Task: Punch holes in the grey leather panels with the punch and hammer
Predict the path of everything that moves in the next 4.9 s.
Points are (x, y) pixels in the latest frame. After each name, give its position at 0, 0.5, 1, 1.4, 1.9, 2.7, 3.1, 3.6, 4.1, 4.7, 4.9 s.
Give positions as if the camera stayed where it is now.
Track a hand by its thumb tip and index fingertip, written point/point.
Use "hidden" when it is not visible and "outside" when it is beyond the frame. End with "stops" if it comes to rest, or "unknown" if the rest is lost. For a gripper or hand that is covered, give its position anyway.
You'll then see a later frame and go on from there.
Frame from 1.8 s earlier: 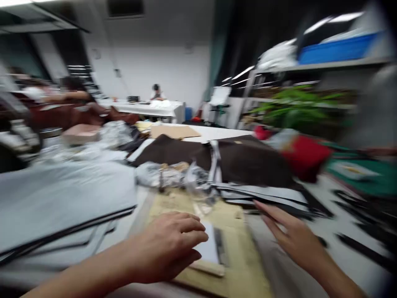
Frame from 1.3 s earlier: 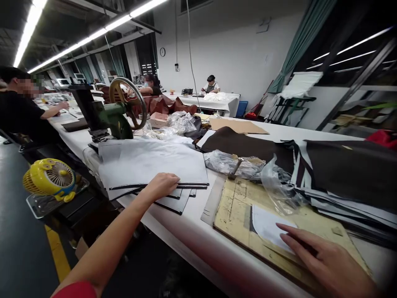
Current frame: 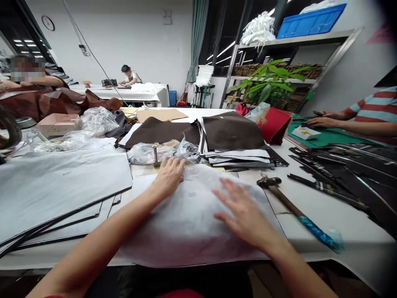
grey and brown leather panel: (195, 214) (186, 208) stops
small silver metal plate: hidden hidden hidden (165, 140) (187, 198) stops
left hand: (185, 177)/(187, 165) (197, 224)/(195, 194) (192, 211)/(192, 195) (196, 221)/(189, 201) stops
right hand: (219, 211)/(215, 191) (164, 147)/(160, 148) (150, 152)/(155, 153) (164, 141)/(165, 143) (195, 200)/(187, 198) (192, 199)/(186, 199) (193, 200)/(187, 199) (194, 207)/(187, 198) (196, 194)/(189, 186) (194, 156)/(193, 155) (190, 157)/(191, 155)

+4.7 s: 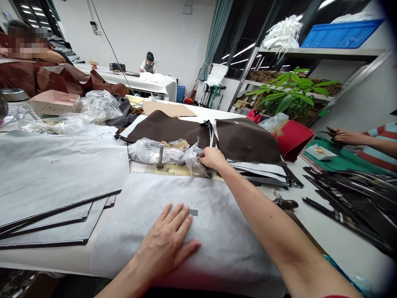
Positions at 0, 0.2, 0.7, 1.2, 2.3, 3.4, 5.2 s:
hammer with blue-wrapped handle: (310, 242) (310, 242) (310, 242) (310, 242) (310, 242) (310, 242) (269, 233)
metal punch: (161, 156) (161, 156) (161, 156) (161, 156) (161, 156) (201, 203) (198, 198)
small dark metal fitting: hidden hidden (206, 153) (199, 183) (192, 211) hidden hidden
left hand: (199, 242)/(194, 218) (200, 243)/(195, 219) (199, 243)/(194, 219) (199, 244)/(194, 219) (198, 243)/(195, 216) (198, 243)/(196, 216) (196, 214)/(191, 218)
right hand: (202, 161)/(200, 159) (197, 162)/(198, 159) (205, 157)/(203, 152) (201, 185)/(200, 181) (198, 218)/(191, 211) (197, 212)/(191, 208) (263, 238)/(252, 202)

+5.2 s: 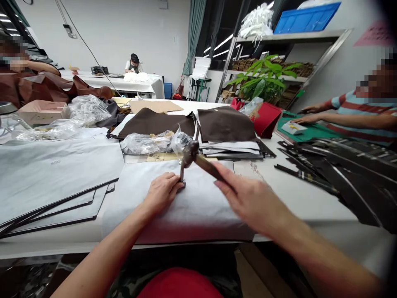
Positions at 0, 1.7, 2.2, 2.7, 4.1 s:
grey and brown leather panel: (183, 197) hidden (221, 125) stops
grey and brown leather panel: (53, 175) (53, 175) (56, 179) (98, 199) (181, 200)
hammer with blue-wrapped handle: (226, 179) (263, 184) stops
metal punch: (182, 172) (148, 146) stops
left hand: (182, 186)/(180, 190) (219, 137)/(221, 128) (83, 192)/(87, 190) (86, 216)/(98, 205) (185, 203)/(185, 185)

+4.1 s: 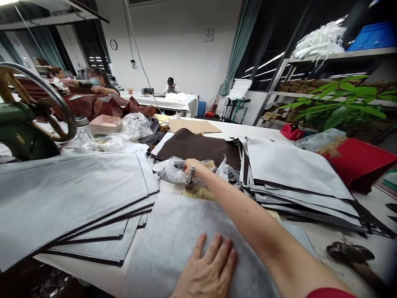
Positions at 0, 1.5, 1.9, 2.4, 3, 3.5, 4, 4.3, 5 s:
small dark metal fitting: hidden hidden hidden hidden hidden (241, 182) (235, 246) (235, 243) (225, 250)
left hand: (236, 286)/(235, 252) outside/(232, 261) outside/(232, 260) outside/(233, 263) outside/(237, 258) outside/(240, 259) outside/(236, 255) outside/(234, 261) outside/(232, 261)
right hand: (181, 171)/(184, 169) (237, 259)/(226, 253) (238, 268)/(225, 253) (239, 275)/(229, 248) (234, 183)/(230, 178) (240, 185)/(237, 182) (240, 251)/(232, 243) (237, 250)/(231, 241) (231, 255)/(225, 247)

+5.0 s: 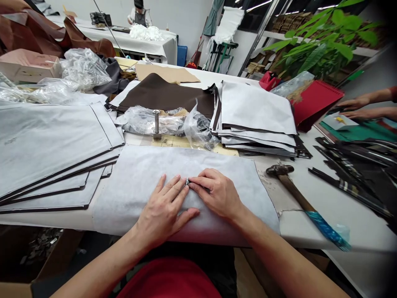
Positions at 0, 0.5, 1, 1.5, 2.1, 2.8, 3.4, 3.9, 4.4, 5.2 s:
hammer with blue-wrapped handle: (305, 204) (305, 204) (305, 204) (305, 204) (305, 204) hidden outside (296, 229) (312, 204) (363, 215)
metal punch: (157, 124) (157, 124) (177, 129) (196, 175) (200, 177) (198, 176) (197, 174) (197, 181) (160, 124) (168, 122)
left hand: (196, 209)/(192, 187) (198, 210)/(194, 186) (197, 210)/(193, 187) (197, 210)/(194, 188) (195, 184)/(197, 182) (194, 184)/(188, 187) (193, 184)/(187, 187) (193, 184)/(188, 185) (159, 134)/(158, 133) outside
right hand: (192, 184)/(188, 180) (188, 162)/(183, 150) (175, 146)/(174, 147) (194, 184)/(188, 181) (238, 180)/(238, 164) (380, 194)/(390, 121) unknown

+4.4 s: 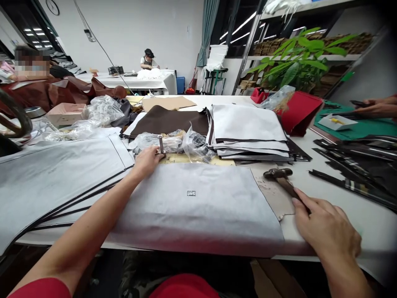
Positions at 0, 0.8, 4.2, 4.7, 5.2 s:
grey and brown leather panel: (195, 204) outside hidden hidden (243, 122)
small dark metal fitting: (191, 193) (299, 20) hidden hidden hidden
left hand: (162, 154)/(161, 153) outside unknown
right hand: (297, 202)/(297, 184) outside unknown

